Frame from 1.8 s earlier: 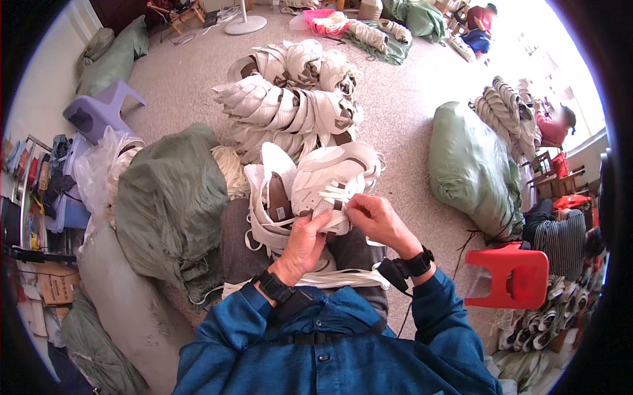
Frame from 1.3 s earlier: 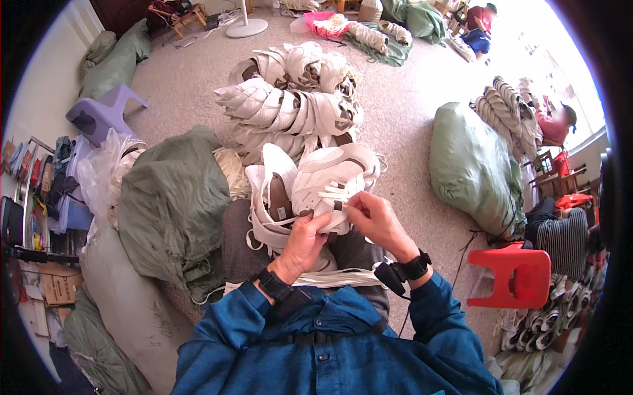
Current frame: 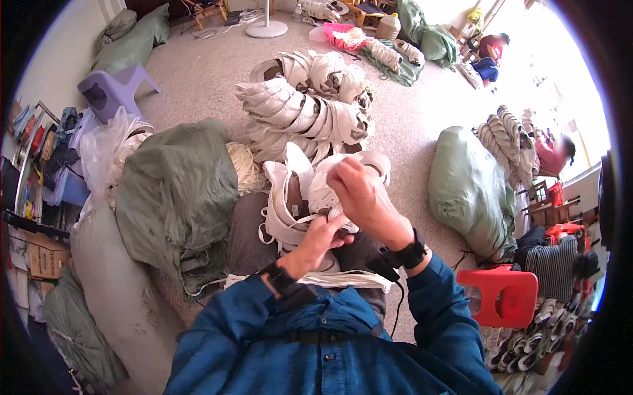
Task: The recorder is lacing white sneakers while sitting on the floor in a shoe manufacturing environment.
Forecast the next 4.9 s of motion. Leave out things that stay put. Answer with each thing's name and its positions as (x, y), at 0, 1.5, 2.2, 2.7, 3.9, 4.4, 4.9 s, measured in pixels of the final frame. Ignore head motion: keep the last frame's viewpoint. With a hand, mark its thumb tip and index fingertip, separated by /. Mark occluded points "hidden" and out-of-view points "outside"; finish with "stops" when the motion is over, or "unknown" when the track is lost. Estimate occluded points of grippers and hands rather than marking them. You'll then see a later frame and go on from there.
white sneaker upper: (331, 190) (345, 188) (347, 188) (348, 185) (344, 184) (349, 186) (352, 187)
white flat shoelace: (334, 197) (293, 185) (338, 193) (342, 191) (350, 210) stops
left hand: (345, 219)/(346, 215) (146, 139)/(146, 136) (321, 192)/(320, 194) (323, 196)/(323, 193) (323, 203)/(318, 197) (321, 190)/(321, 190) (335, 185)/(335, 185)
right hand: (337, 184)/(339, 183) (333, 222)/(329, 208) (327, 218)/(331, 197) (330, 213)/(330, 193) (404, 265)/(403, 266) (355, 241)/(356, 239) (345, 245)/(345, 243)

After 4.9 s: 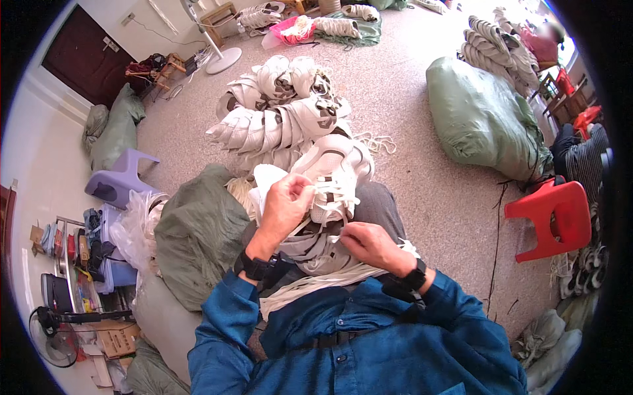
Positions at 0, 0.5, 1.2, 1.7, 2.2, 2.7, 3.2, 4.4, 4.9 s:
white flat shoelace: (332, 201) (328, 207) (336, 206) (336, 204) (331, 200) (330, 202) (330, 202) (332, 201) (333, 220)
left hand: (310, 187)/(312, 186) (318, 208)/(316, 212) (307, 199)/(305, 196) (309, 204)/(308, 199) (315, 211)/(310, 202) (315, 215)/(312, 209) (327, 223)/(324, 217) (330, 216)/(333, 208) (328, 204)/(332, 195)
right hand: (346, 239)/(346, 237) (344, 262)/(341, 265) (383, 257)/(386, 255) (389, 235)/(394, 233) (340, 217)/(338, 209) (353, 221)/(354, 214) (349, 224)/(354, 211) (333, 269)/(334, 265) (358, 254)/(357, 252)

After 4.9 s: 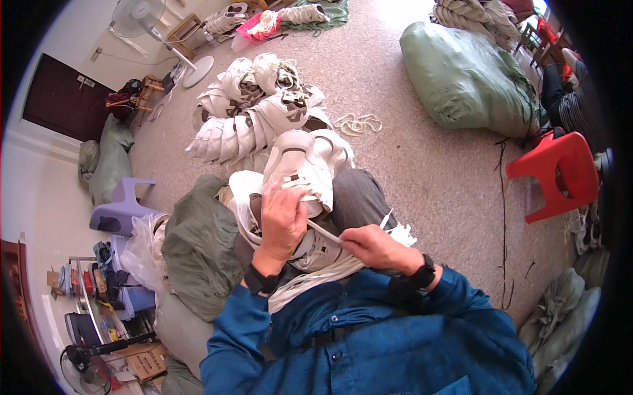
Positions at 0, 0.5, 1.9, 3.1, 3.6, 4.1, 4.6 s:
white flat shoelace: (312, 217) (303, 204) (300, 195) stops
left hand: (304, 202)/(305, 192) (238, 244)/(241, 239) (321, 209)/(319, 199) (292, 211)/(288, 203) (294, 208)/(287, 201) (297, 216)/(286, 213) (315, 217)/(312, 216)
right hand: (344, 247)/(343, 244) (412, 196)/(409, 217) (334, 198)/(336, 194) (322, 206)/(321, 202) (333, 219)/(332, 215) (329, 221)/(343, 213) (329, 210)/(338, 204)

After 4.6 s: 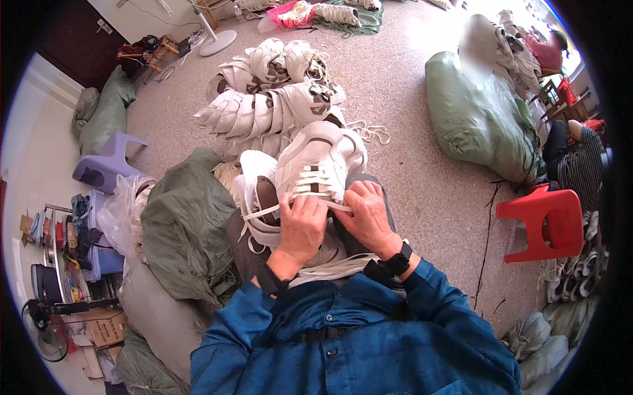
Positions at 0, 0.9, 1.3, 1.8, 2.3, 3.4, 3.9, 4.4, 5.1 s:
white sneaker upper: (313, 168) (307, 169) (311, 172) (312, 173) (314, 173) (309, 173) (311, 170) (290, 200) (292, 186)
white flat shoelace: (314, 191) (308, 187) (320, 192) (317, 188) (323, 185) (315, 193) (313, 189) (274, 215) (280, 199)
left hand: (323, 214)/(320, 212) (302, 216)/(309, 202) (283, 218)/(284, 211) (290, 199)/(287, 197) (298, 211)/(293, 196) (290, 201)/(283, 190) (283, 200)/(281, 197) (279, 248)/(275, 245) (296, 278)/(299, 268)
right hand: (338, 209)/(348, 205) (321, 203)/(316, 187) (381, 172)/(367, 175) (373, 182)/(371, 168) (306, 210)/(296, 201) (370, 222)/(369, 213) (346, 190)/(346, 172) (314, 224)/(325, 211) (310, 203)/(315, 204)

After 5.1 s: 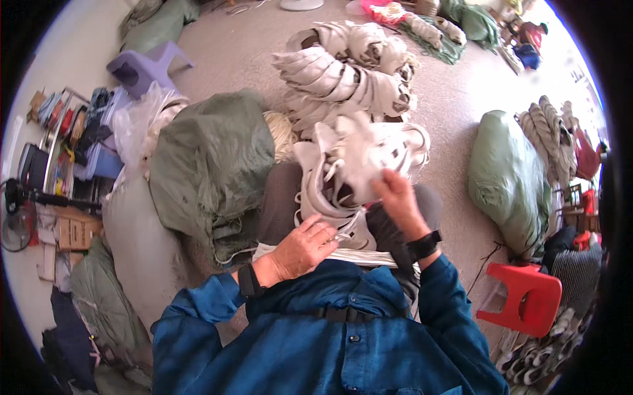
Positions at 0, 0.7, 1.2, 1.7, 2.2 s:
white sneaker upper: (354, 161) (326, 159) (324, 145) (325, 142) (288, 141)
nested stack of unlaced white shoe uppers: (400, 148) (384, 150) (379, 151) (385, 147) (383, 126)
left hand: (323, 249)/(331, 240) (367, 189)/(371, 177) (346, 194)/(333, 160) (353, 193)/(346, 179) (334, 190)/(317, 156)
right hand: (365, 183)/(367, 187) (357, 201)/(358, 191) (394, 168)/(389, 171) (386, 150)/(389, 147) (385, 149)/(382, 126)

